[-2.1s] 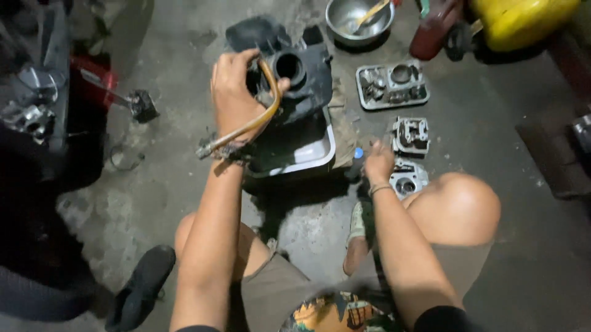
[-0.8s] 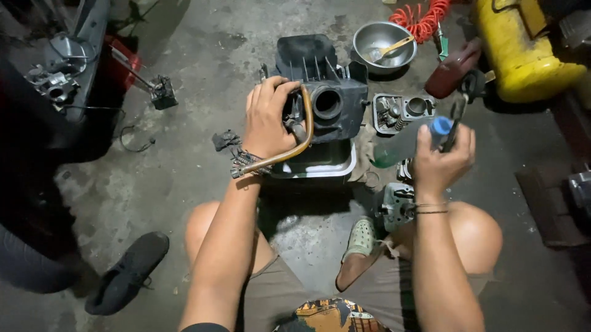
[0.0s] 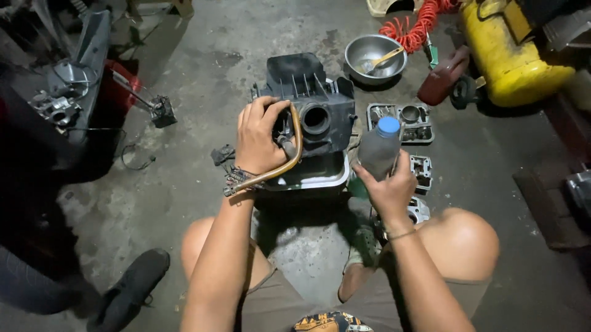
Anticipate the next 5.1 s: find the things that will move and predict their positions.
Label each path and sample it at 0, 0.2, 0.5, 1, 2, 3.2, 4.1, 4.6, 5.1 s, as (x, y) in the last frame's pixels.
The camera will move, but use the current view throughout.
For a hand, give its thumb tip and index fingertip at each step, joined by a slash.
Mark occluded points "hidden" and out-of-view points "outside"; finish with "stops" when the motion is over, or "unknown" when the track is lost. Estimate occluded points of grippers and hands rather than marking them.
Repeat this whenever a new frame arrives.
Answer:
blue-capped plastic bottle of green liquid: (375, 159) (371, 174) (396, 171) (396, 127) (404, 132) (395, 130) (381, 147) (370, 148) (376, 153)
worn pale toothbrush: (397, 162) (384, 144) (384, 131) (386, 103) (399, 104) (389, 103) (372, 121) (363, 123) (369, 128)
left hand: (293, 141)/(289, 103) (294, 142)/(290, 105) (293, 136)/(290, 104) (295, 138)/(289, 106) (299, 135)/(291, 104) (300, 135)/(292, 104) (302, 136)/(291, 104) (314, 152)/(293, 103) (296, 146)/(294, 104)
right hand: (355, 168)/(387, 151) (352, 185)/(386, 164) (379, 179)/(417, 154) (392, 152)/(425, 123) (408, 155)/(442, 120) (403, 149)/(433, 120) (388, 167)/(414, 137) (379, 168)/(403, 135) (387, 175)/(408, 141)

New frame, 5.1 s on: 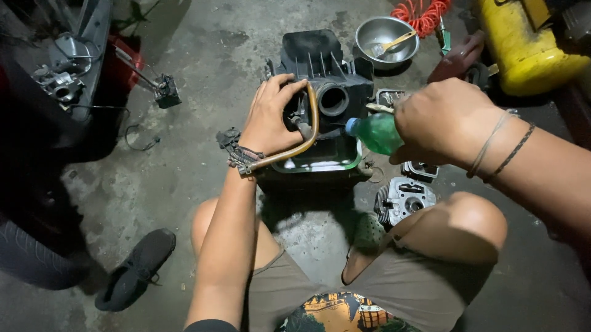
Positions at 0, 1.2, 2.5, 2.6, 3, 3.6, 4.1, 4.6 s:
blue-capped plastic bottle of green liquid: (390, 135) (387, 133) (414, 142) (424, 144) (390, 148) (371, 181) hidden hidden
worn pale toothbrush: (382, 109) (379, 107) (429, 122) (446, 121) (410, 142) (389, 174) (377, 105) (350, 108)
left hand: (305, 127)/(305, 83) (288, 115)/(302, 71) (299, 129)/(302, 75) (298, 126)/(301, 76) (306, 118)/(300, 77) (319, 122)/(300, 79) (321, 125)/(302, 83) (318, 119)/(300, 80)
right hand: (399, 158)/(423, 123) (393, 156)/(420, 123) (411, 166)/(433, 143) (406, 160)/(433, 134) (374, 147)/(399, 146) (370, 177)/(382, 176) (381, 131)/(386, 96) (359, 138)/(346, 109)

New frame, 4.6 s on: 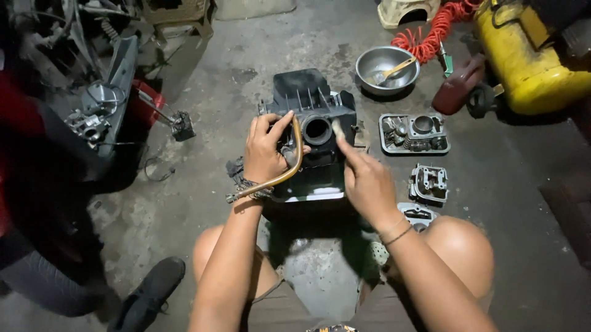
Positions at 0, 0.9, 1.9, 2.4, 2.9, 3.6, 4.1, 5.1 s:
worn pale toothbrush: (341, 138) (353, 120) (357, 121) (340, 147) (337, 131) (371, 138) (360, 128) (340, 147)
right hand: (351, 166)/(337, 139) (356, 148)/(351, 118) (351, 148)/(355, 117) (343, 177)/(341, 150) (343, 161)/(338, 130) (366, 160)/(377, 129) (360, 146)/(364, 118) (341, 170)/(336, 141)

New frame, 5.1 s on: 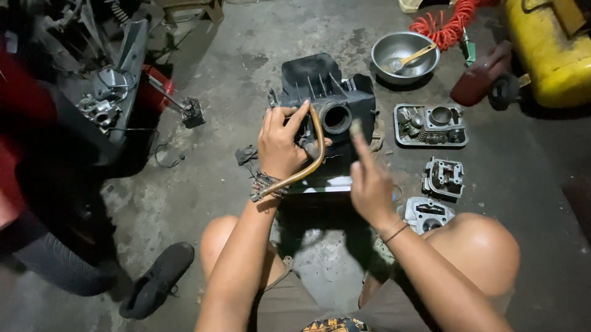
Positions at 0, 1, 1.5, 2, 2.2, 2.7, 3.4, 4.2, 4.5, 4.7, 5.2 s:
worn pale toothbrush: (358, 138) (372, 111) (363, 122) (358, 142) (365, 161) (371, 143) (361, 148) (377, 119) (374, 117) (359, 130) (357, 133)
left hand: (330, 139)/(307, 103) (329, 139)/(308, 102) (329, 141)/(308, 102) (329, 139)/(307, 100) (330, 138)/(308, 99) (330, 138)/(307, 100) (331, 135)/(307, 97) (330, 114)/(297, 83) (318, 120)/(301, 83) (302, 114)/(302, 87) (293, 117)/(294, 83)
right hand: (358, 163)/(353, 132) (374, 143)/(372, 110) (366, 151)/(362, 118) (361, 173)/(358, 145) (368, 175)/(368, 150) (368, 169)/(373, 141) (363, 170)/(364, 143) (400, 122)/(401, 117) (397, 123)/(398, 118) (379, 134)/(380, 128) (384, 132)/(383, 128)

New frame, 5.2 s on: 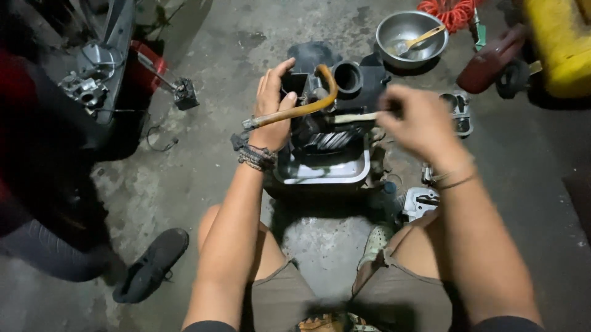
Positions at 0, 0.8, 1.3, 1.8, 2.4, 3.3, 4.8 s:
worn pale toothbrush: (357, 117) (376, 116) (358, 135) (381, 114) (358, 121) (332, 134) (327, 133)
left hand: (291, 100)/(292, 62) (292, 94)/(296, 62) (293, 97)/(295, 64) (301, 101)/(297, 65) (304, 101)/(296, 66) (293, 107)/(299, 75) (291, 101)/(290, 71)
right hand: (386, 117)/(385, 112) (406, 120)/(410, 115) (379, 139)/(382, 132) (408, 115)/(411, 110) (378, 123)/(379, 115) (333, 160)/(326, 144) (322, 146)/(328, 127)

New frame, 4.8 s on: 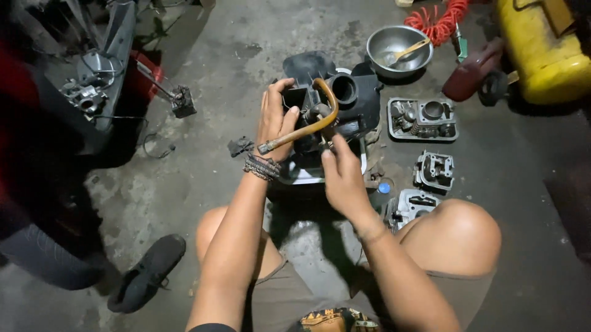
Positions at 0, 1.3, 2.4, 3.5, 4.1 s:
worn pale toothbrush: (327, 138) (333, 139) (318, 138) (357, 153) (335, 160)
left hand: (293, 108)/(292, 80) (294, 114)/(296, 93) (295, 109)/(297, 85) (295, 109)/(295, 85) (300, 107)/(297, 80)
right hand: (323, 151)/(328, 134) (336, 151)/(326, 133) (323, 168)/(322, 139) (345, 169)/(355, 147) (359, 169)/(353, 165)

